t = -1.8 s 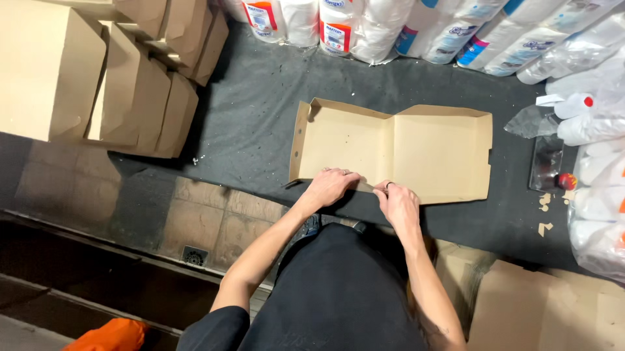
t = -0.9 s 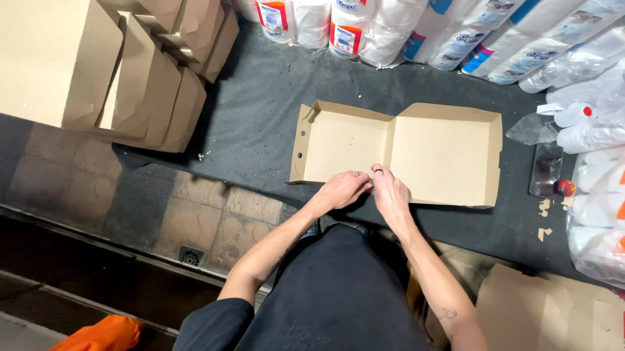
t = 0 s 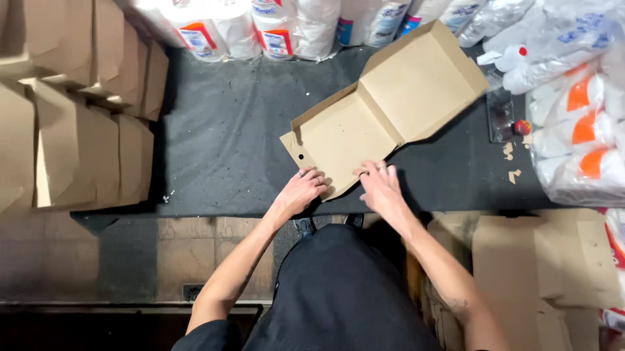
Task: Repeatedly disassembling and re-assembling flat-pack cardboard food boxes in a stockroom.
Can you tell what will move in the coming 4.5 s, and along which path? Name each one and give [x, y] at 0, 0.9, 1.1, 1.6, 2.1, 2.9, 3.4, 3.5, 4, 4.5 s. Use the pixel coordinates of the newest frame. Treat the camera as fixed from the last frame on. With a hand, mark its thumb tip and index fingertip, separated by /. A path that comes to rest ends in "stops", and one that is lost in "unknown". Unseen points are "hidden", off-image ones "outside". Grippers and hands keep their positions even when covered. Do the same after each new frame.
brown cardboard food box: [383, 112] [404, 120] [406, 119] stops
left hand: [321, 194]/[323, 191] [371, 184]/[362, 186] [375, 188]/[368, 188] [383, 194]/[375, 193] [372, 191]/[367, 192] [342, 177]/[346, 176] [335, 172]/[339, 172] [341, 175]/[344, 176] [345, 178]/[345, 172] [340, 176]/[339, 169]
right hand: [364, 199]/[359, 175] [386, 214]/[394, 217] [386, 206]/[393, 209] [391, 207]/[397, 211] [393, 207]/[396, 208] [382, 202]/[389, 197] [397, 205]/[396, 199] [396, 205]/[396, 198] [398, 207]/[399, 201] [439, 125]/[451, 121]

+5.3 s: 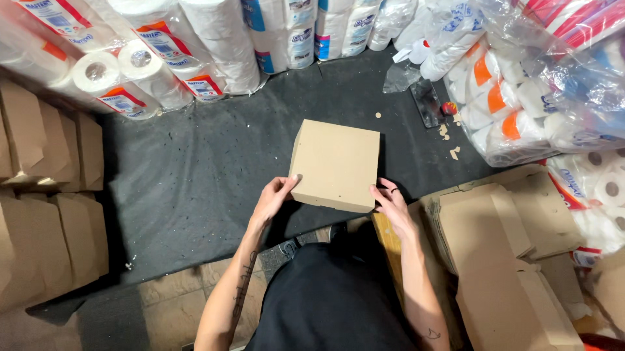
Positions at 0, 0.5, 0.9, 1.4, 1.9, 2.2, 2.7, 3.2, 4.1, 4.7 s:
brown cardboard food box: [336, 164] [328, 160] [225, 185] outside outside hidden hidden hidden hidden hidden
brown cardboard food box: [496, 271] [496, 271] [496, 271] [496, 271] [496, 271] [496, 271] [525, 279] [550, 270] [340, 154] [352, 153]
left hand: [298, 176]/[295, 185] [298, 193]/[285, 178] [232, 239]/[216, 235] outside outside [226, 209]/[227, 203] [351, 238]/[345, 238] [346, 237]/[343, 236] [337, 241]/[342, 227] [326, 203]/[330, 200]
right hand: [369, 185]/[380, 181] [356, 187]/[363, 176] [284, 236]/[281, 209] [284, 231]/[278, 220] [301, 226]/[297, 215] [349, 209]/[349, 212] [456, 244]/[461, 245] [503, 270]/[507, 270] [283, 227]/[284, 205] [364, 207]/[365, 200]

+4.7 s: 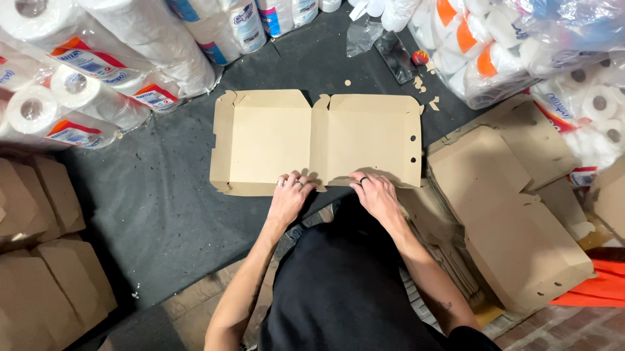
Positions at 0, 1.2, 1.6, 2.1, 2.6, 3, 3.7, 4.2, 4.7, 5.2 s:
brown cardboard food box: [317, 141] [293, 134] [278, 143] [289, 136] [292, 137] [284, 147] [343, 161] [312, 140] [314, 151] [309, 150]
left hand: [312, 190]/[315, 186] [258, 196]/[258, 190] [270, 184]/[265, 181] [267, 184]/[256, 185] [265, 185]/[254, 185] [279, 186]/[270, 180] [288, 151]/[292, 152] [336, 195]/[329, 187] [339, 174]/[332, 174] [336, 178]/[332, 174]
right hand: [350, 185]/[350, 177] [299, 190]/[303, 184] [290, 177]/[301, 179] [291, 178]/[290, 178] [293, 178]/[291, 178] [293, 177]/[303, 182] [345, 236]/[347, 206] [361, 228]/[363, 199] [382, 181]/[379, 180] [363, 173]/[362, 164]

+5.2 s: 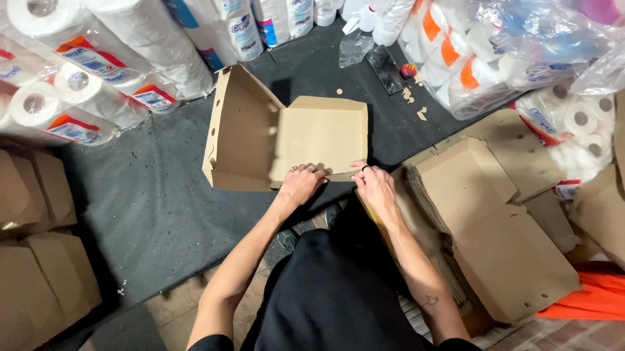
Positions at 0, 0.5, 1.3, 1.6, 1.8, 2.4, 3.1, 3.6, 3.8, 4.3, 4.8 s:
brown cardboard food box: [283, 137] [290, 143] [284, 142] [282, 136] [289, 125] [289, 109] [290, 111] [291, 110] [289, 110] [286, 112] [293, 111]
left hand: [325, 181]/[322, 178] [277, 193]/[274, 194] [272, 186]/[271, 194] [264, 200]/[263, 194] [241, 217]/[247, 208] [304, 186]/[299, 179] [241, 185]/[238, 186] [248, 183]/[246, 184] [242, 186]/[239, 187] [247, 191]/[245, 192] [262, 197]/[264, 197]
right hand: [352, 178]/[351, 169] [315, 191]/[300, 180] [291, 184]/[284, 173] [292, 183]/[279, 169] [309, 160]/[298, 150] [325, 191]/[325, 173] [316, 192]/[312, 177] [317, 191]/[312, 180] [316, 191]/[311, 182] [317, 196]/[313, 181] [332, 106]/[339, 91]

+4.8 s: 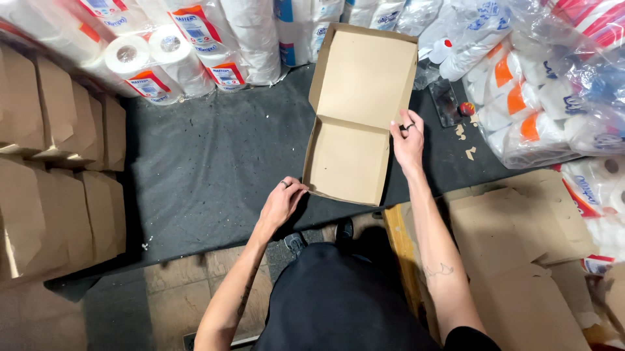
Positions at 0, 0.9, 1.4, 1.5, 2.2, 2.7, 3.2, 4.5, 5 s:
brown cardboard food box: [356, 119] [344, 160] [155, 197] outside outside hidden hidden hidden hidden
brown cardboard food box: [508, 273] [508, 273] [508, 273] [508, 273] [508, 273] [508, 273] outside [494, 175] [362, 128]
left hand: [306, 191]/[307, 192] [306, 184]/[296, 173] [171, 259]/[158, 248] [41, 320]/[65, 350] outside [345, 227]/[348, 225] [339, 208]/[341, 207] [355, 227]/[350, 222] [343, 221]/[342, 218]
right hand: [394, 124]/[404, 111] [367, 186]/[378, 180] [289, 232]/[277, 202] [288, 233]/[275, 213] [329, 220]/[326, 216] [459, 238]/[469, 235] [487, 270]/[480, 253] [389, 213]/[387, 209] [359, 191]/[340, 175]

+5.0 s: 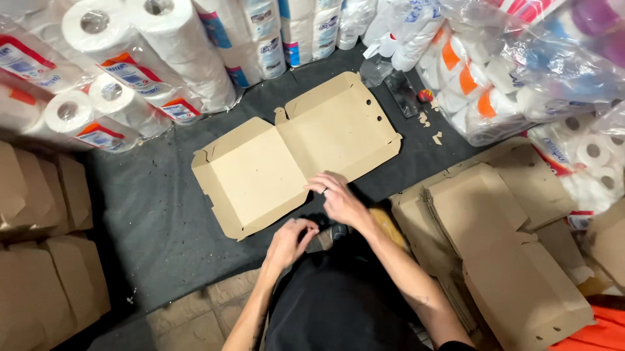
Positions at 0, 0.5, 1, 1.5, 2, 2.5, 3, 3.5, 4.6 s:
brown cardboard food box: [293, 154] [291, 160] [282, 161] [295, 156] [290, 154] [294, 151] [317, 160] [333, 140] [334, 133]
left hand: [318, 232]/[317, 229] [305, 195]/[302, 194] [304, 194]/[301, 180] [287, 226]/[276, 207] [249, 220]/[248, 218] [259, 211]/[257, 207] [254, 183]/[283, 177] [324, 207]/[322, 191] [353, 196]/[353, 186]
right hand: [330, 198]/[307, 187] [331, 186]/[329, 179] [315, 193]/[312, 183] [327, 179]/[324, 184] [280, 199]/[289, 203] [287, 203]/[297, 207] [351, 242]/[345, 220] [339, 230]/[343, 212] [378, 201]/[377, 192]

